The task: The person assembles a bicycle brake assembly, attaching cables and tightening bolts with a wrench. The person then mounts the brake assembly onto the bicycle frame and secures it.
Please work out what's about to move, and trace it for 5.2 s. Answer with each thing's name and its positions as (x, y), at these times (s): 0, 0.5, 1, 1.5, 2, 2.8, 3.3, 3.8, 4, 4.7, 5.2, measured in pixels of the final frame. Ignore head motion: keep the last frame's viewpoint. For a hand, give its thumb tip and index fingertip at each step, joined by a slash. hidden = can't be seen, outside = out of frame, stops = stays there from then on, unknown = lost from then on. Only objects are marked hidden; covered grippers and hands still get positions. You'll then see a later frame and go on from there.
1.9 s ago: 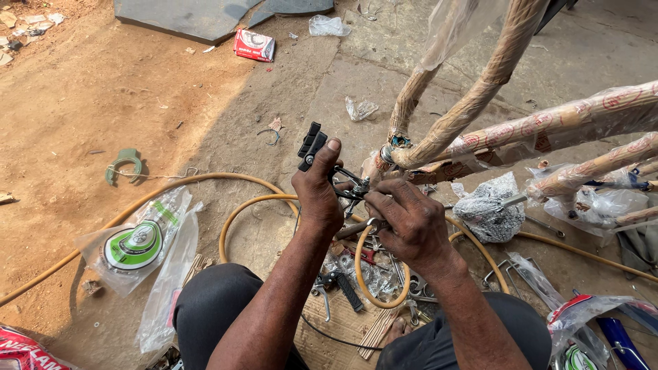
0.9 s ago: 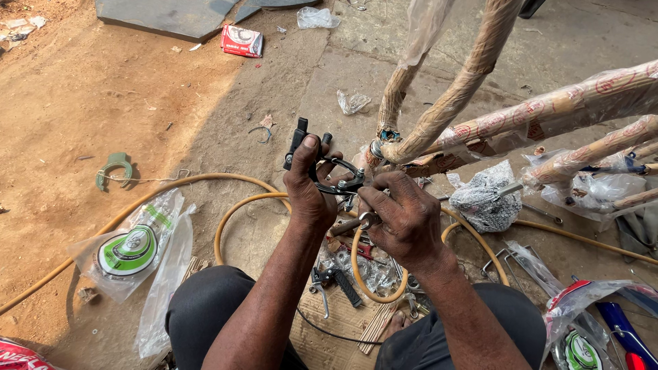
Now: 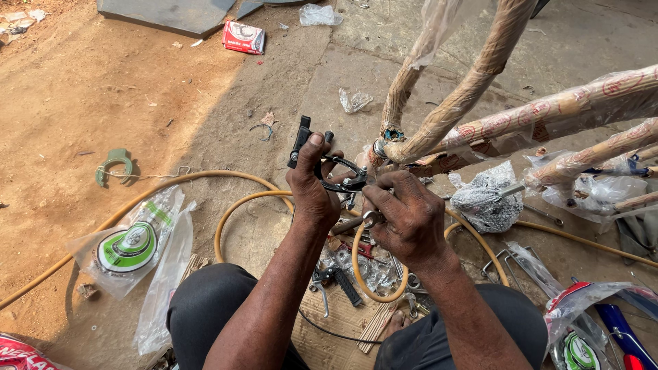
black brake caliper with pads and cable: (331, 168) (331, 168) (331, 167) (331, 167) (331, 167) (332, 168) (332, 167) (326, 158) (331, 160) (321, 161) (315, 157)
small silver wrench: (371, 216) (369, 214) (370, 214) (371, 216) (369, 216) (367, 214) (367, 213) (359, 214) (359, 216) (393, 187) (385, 195)
left hand: (316, 143)/(327, 142) (317, 142)/(328, 141) (317, 142)/(328, 142) (315, 142)/(326, 140) (315, 142)/(327, 142) (313, 142)/(326, 143) (314, 142)/(327, 143) (344, 143)/(316, 134) (348, 146)/(320, 134) (313, 140)/(314, 139) (301, 134)/(303, 133)
right hand: (364, 203)/(368, 188) (370, 204)/(369, 188) (368, 203)/(368, 187) (366, 203)/(369, 188) (365, 201)/(368, 187) (363, 203)/(366, 185) (361, 199)/(363, 184) (358, 198)/(352, 182) (353, 200)/(353, 191) (386, 185)/(379, 169) (385, 198)/(378, 181)

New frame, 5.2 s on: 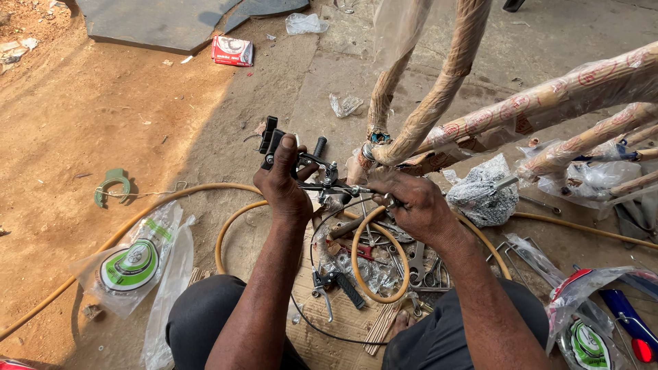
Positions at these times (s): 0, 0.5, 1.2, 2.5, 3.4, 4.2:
black brake caliper with pads and cable: (306, 164) (315, 163) (331, 171) (334, 174) (328, 165) (337, 178)
small silver wrench: (378, 196) (386, 187) (364, 195) (376, 197) (359, 234) (355, 229)
left hand: (290, 142)/(294, 141) (325, 150)/(309, 140) (353, 165)/(326, 146) (356, 172)/(332, 149) (358, 168)/(315, 132) (329, 193)/(337, 129)
right hand: (378, 199)/(370, 183) (378, 192)/(376, 175) (351, 196)/(350, 184) (384, 215)/(376, 195) (362, 229)/(354, 196) (360, 228)/(351, 215)

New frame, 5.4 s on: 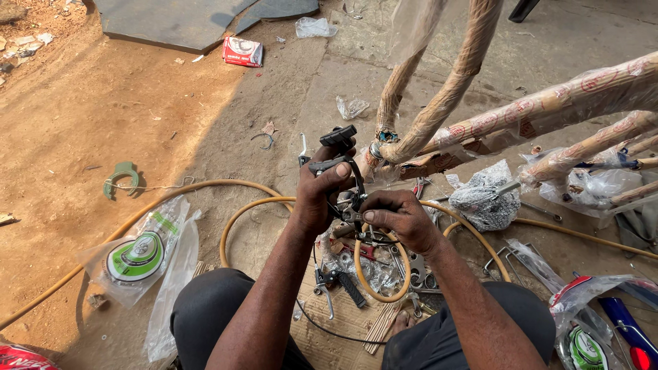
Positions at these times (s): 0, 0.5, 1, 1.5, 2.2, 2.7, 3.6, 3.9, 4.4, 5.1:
black brake caliper with pads and cable: (342, 177) (320, 169) (301, 161) (329, 164) (265, 208) (197, 169) (326, 184) (329, 184) (335, 186) (297, 161)
small silver wrench: (368, 227) (357, 211) (369, 242) hidden hidden hidden hidden hidden hidden hidden
left hand: (341, 170)/(346, 140) (346, 163)/(304, 132) (306, 146)/(297, 140) (335, 182)/(312, 144) (308, 195)/(310, 195) (212, 150)/(224, 141) (345, 172)/(343, 165) (345, 173)/(343, 164) (347, 174)/(343, 168) (316, 146)/(320, 145)
right hand: (368, 216)/(362, 215) (356, 209)/(351, 207) (380, 240)/(377, 222) (369, 199)/(372, 185) (331, 198)/(335, 165) (333, 200)/(335, 180) (372, 191)/(367, 213) (380, 197)/(372, 195) (371, 192)/(363, 190) (388, 180)/(384, 176)

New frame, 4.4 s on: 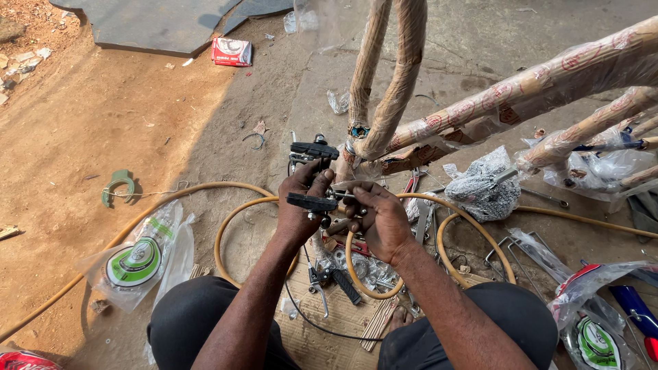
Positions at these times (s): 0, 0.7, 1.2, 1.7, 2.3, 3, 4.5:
black brake caliper with pads and cable: (320, 184) (280, 161) (315, 128) (328, 124) (348, 120) (337, 106) (320, 131)
left hand: (330, 172)/(328, 165) (298, 144)/(304, 143) (330, 125)/(329, 121) (333, 123)/(337, 125) (357, 106)/(340, 115) (374, 107)/(359, 99) (327, 122)/(306, 94)
right hand: (356, 188)/(348, 187) (374, 175)/(370, 171) (397, 163)/(394, 165) (396, 161)/(393, 162) (397, 150)/(390, 158) (342, 294)/(341, 295) (359, 231)/(365, 226)

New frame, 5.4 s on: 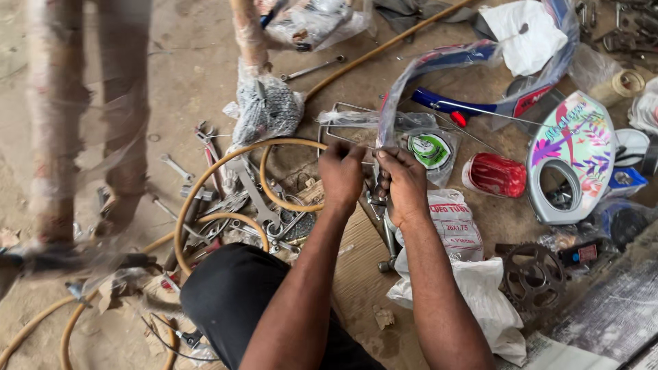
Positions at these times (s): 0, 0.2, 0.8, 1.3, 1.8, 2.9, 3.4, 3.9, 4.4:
plastic-wrapped blue front mudguard: (413, 70) (412, 71) (421, 61) (402, 20) (399, 33) outside (140, 7) (43, 67) (48, 52)
left hand: (363, 141)/(361, 147) (353, 140)/(354, 148) (341, 139)/(337, 147) (371, 163)/(357, 140) (262, 207)/(260, 201) (117, 141)/(112, 147) (112, 247)/(99, 244) (13, 273)/outside (14, 276)/outside
right hand: (383, 151)/(379, 154) (397, 160)/(395, 166) (383, 122)/(383, 121) (388, 166)/(378, 175) (418, 30)/(418, 37) outside outside outside outside/(8, 39)

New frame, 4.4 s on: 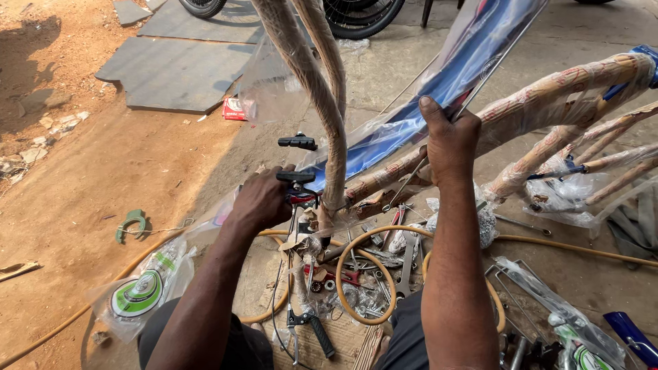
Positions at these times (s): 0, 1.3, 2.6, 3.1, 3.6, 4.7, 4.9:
plastic-wrapped blue front mudguard: (411, 121) (414, 147) (427, 155) stops
left hand: (280, 198)/(292, 176) (296, 186)/(285, 178) (306, 187)/(294, 169) (312, 193)/(294, 176) (318, 196)/(302, 172) (310, 191)/(296, 175) (308, 190)/(297, 173)
right hand: (423, 96)/(425, 114) (432, 140)/(435, 140) (359, 205)/(356, 199) (354, 204)/(353, 204) (359, 204)/(358, 203) (354, 199)/(353, 202) (348, 198)/(348, 203)

